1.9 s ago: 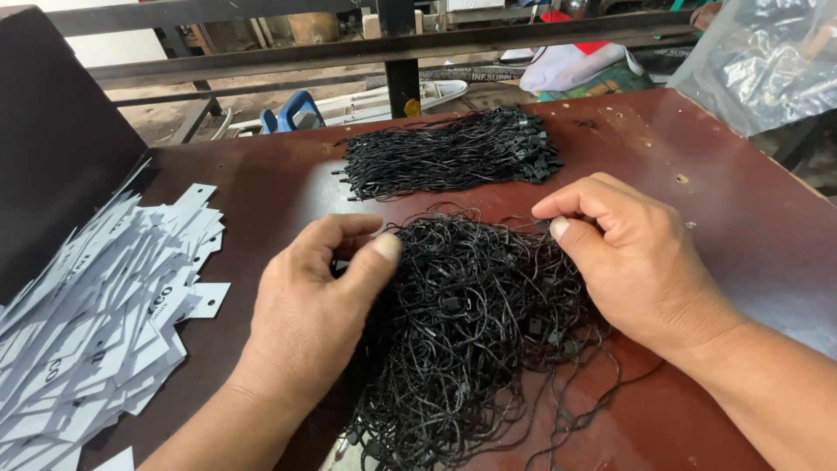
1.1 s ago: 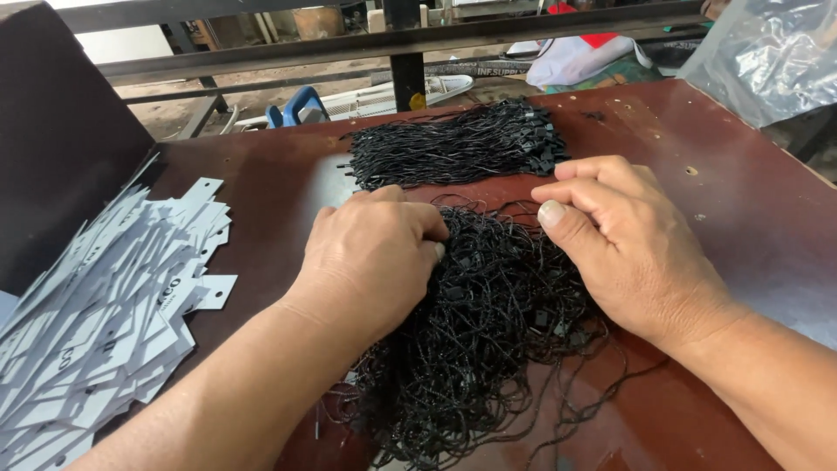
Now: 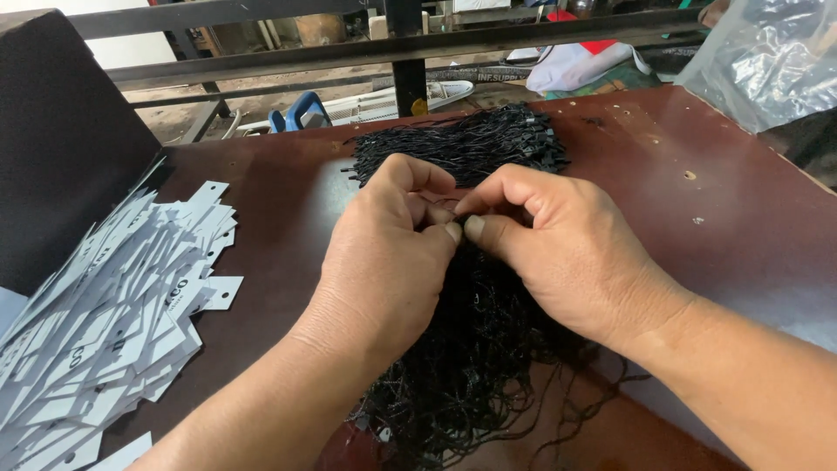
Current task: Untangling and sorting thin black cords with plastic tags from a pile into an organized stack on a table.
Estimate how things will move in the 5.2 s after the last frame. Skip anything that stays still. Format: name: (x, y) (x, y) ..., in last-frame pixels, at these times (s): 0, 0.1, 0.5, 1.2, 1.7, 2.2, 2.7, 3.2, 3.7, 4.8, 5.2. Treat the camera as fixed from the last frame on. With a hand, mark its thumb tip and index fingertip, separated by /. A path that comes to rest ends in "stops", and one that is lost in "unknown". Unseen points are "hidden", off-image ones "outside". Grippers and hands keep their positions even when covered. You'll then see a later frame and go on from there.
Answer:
left hand: (442, 234)/(454, 199) (445, 227)/(457, 203) (450, 215)/(452, 202) (420, 214)/(431, 198) (384, 256)/(406, 236) (458, 284)/(429, 241) (474, 247)/(440, 207) (450, 260)/(433, 224) (452, 278)/(435, 242) (483, 244)/(464, 265) (463, 235)/(453, 248)
right hand: (470, 225)/(456, 220) (487, 207)/(474, 215) (485, 218)/(479, 220) (478, 250)/(484, 261) (538, 228)/(525, 240) (540, 246)/(527, 245) (527, 252)/(517, 251) (513, 247)/(508, 253) (522, 257)/(520, 265) (488, 226)/(488, 250) (545, 232)/(527, 219)

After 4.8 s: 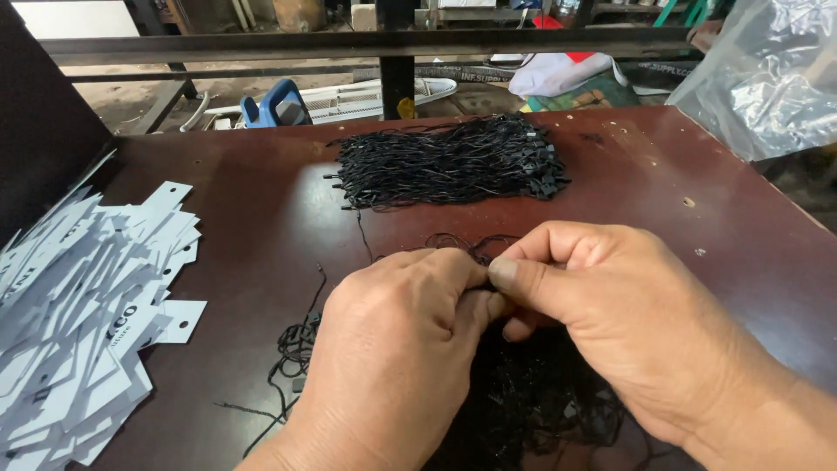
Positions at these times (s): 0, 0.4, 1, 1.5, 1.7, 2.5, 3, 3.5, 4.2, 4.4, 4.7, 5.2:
thin black cord with plastic tag: hidden hidden (483, 266) (492, 249) (492, 249) (534, 123) (470, 209) (463, 186) (454, 143) (452, 128) stops
left hand: (487, 294)/(465, 317) (462, 277)/(450, 291) (470, 269)/(463, 288) (459, 252)/(456, 292) (446, 282)/(461, 271) (428, 199)/(439, 242) (347, 222)/(354, 255) (351, 196)/(355, 207) (352, 150)/(352, 163) (344, 137)/(353, 147) (352, 142)/(358, 151) (351, 151)/(358, 156)
right hand: (489, 266)/(489, 294) (554, 279)/(533, 260) (497, 279)/(466, 245) (531, 244)/(521, 253) (559, 228)/(549, 230) (685, 1)/(667, 6) (601, 201)/(593, 199) (573, 172)/(570, 171) (555, 133)/(552, 135) (550, 124)/(544, 121) (539, 125)/(537, 124) (542, 126)/(540, 126)

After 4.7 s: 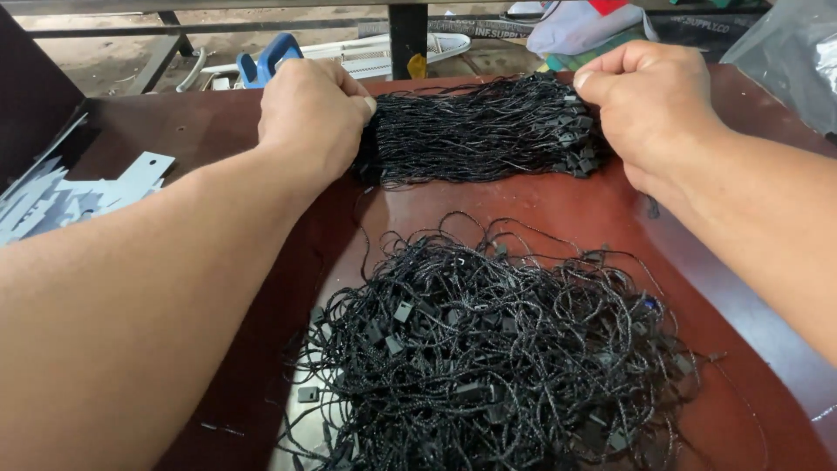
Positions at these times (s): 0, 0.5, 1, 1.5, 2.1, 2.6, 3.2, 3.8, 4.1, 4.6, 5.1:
left hand: (359, 105)/(366, 116) (357, 116)/(366, 122) (326, 121)/(319, 102) (511, 342)/(476, 295) (487, 323)/(468, 294) (488, 320)/(468, 290) (489, 323)/(473, 296) (490, 318)/(473, 293) (491, 319)/(474, 296) stops
right hand: (579, 86)/(577, 84) (582, 87)/(581, 87) (649, 122)/(639, 100) (636, 230)/(613, 223) (565, 296)/(572, 301) (574, 293)/(567, 294) (567, 288)/(567, 288) (581, 279)/(592, 285) (601, 271)/(613, 270) (612, 266)/(607, 248) (615, 267)/(581, 253)

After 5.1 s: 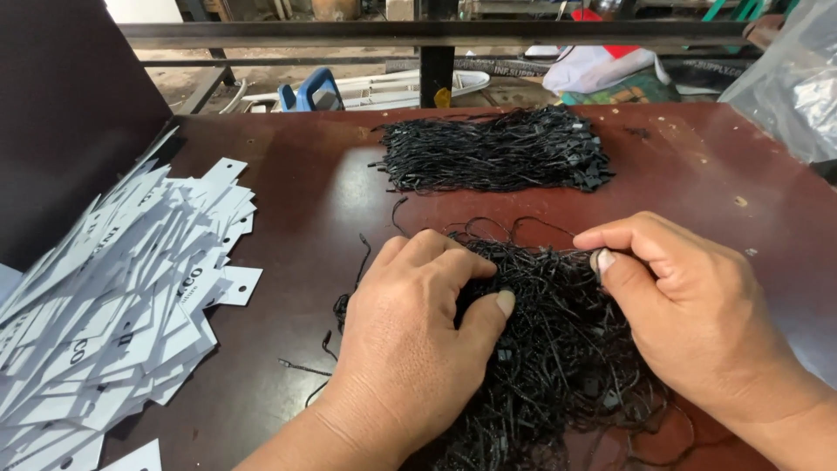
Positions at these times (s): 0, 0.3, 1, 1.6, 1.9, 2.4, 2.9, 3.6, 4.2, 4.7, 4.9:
thin black cord with plastic tag: hidden hidden hidden hidden hidden (572, 235) (570, 234) (575, 236) (570, 184) (552, 196) (540, 207)
left hand: (503, 296)/(487, 280) (503, 294)/(490, 279) (502, 293)/(491, 279) (503, 292)/(489, 275) (503, 294)/(489, 274) (504, 293)/(490, 275) (508, 296)/(491, 274) (564, 279)/(540, 178) (585, 203)/(581, 215) (506, 184)/(518, 198) (493, 199)/(510, 208)
right hand: (608, 259)/(580, 249) (605, 263)/(588, 241) (631, 239)/(610, 241) (623, 248)/(601, 233) (619, 249)/(600, 238) (605, 255)/(614, 262) (608, 258)/(600, 253) (610, 244)/(602, 239) (587, 155)/(593, 139) (627, 220)/(624, 218) (616, 237)/(611, 236)

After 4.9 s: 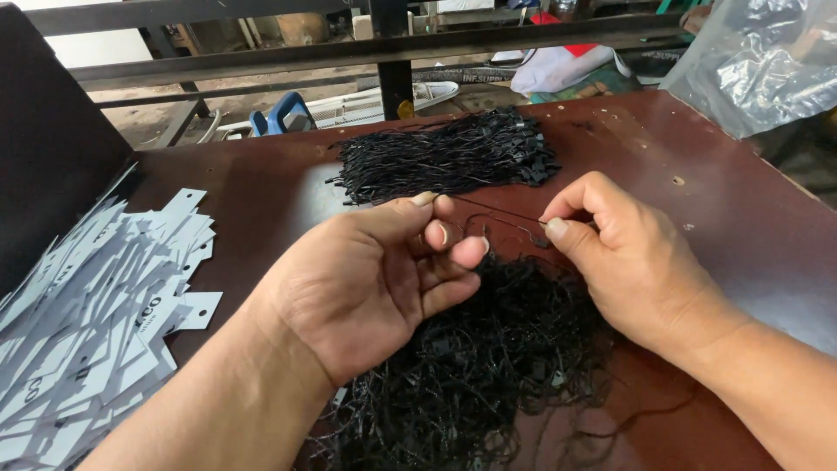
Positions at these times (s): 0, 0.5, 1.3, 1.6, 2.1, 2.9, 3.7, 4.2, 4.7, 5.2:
thin black cord with plastic tag: (481, 205) (481, 241) (455, 227) (445, 222) (446, 195) (453, 174) (444, 133) hidden hidden hidden
left hand: (432, 202)/(446, 208) (433, 255)/(431, 277) (345, 229)/(349, 251) (317, 229)/(322, 252) (323, 190)/(321, 224) (344, 176)/(345, 199) (349, 149)/(350, 157) (331, 150)/(332, 143) (476, 261)/(464, 248) (500, 268)/(468, 191)
right hand: (559, 227)/(555, 226) (553, 241)/(553, 243) (569, 226)/(559, 227) (578, 219)/(566, 220) (575, 197)/(572, 196) (578, 153)/(572, 159) (541, 115)/(539, 117) (556, 150)/(541, 137) (549, 250)/(542, 243) (567, 231)/(551, 221)

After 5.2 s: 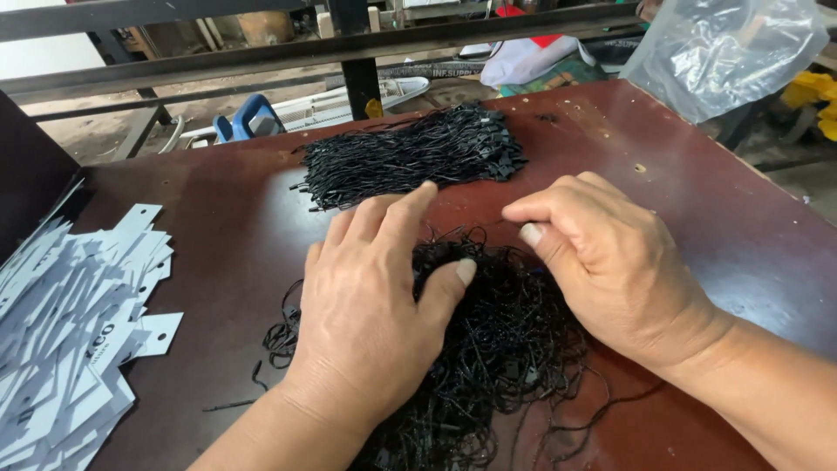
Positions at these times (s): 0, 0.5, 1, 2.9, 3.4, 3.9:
thin black cord with plastic tag: (504, 229) (499, 157) (462, 228) (403, 126) stops
left hand: (464, 267)/(428, 189) (438, 186)/(440, 225) (403, 232)/(365, 283) (304, 150)/(301, 162) (366, 89)/(358, 114) (312, 150)/(311, 158)
right hand: (529, 224)/(512, 216) (585, 120)/(565, 116) (547, 231)/(539, 233) (502, 103)/(500, 107) (505, 59)/(531, 74) (497, 108)/(495, 111)

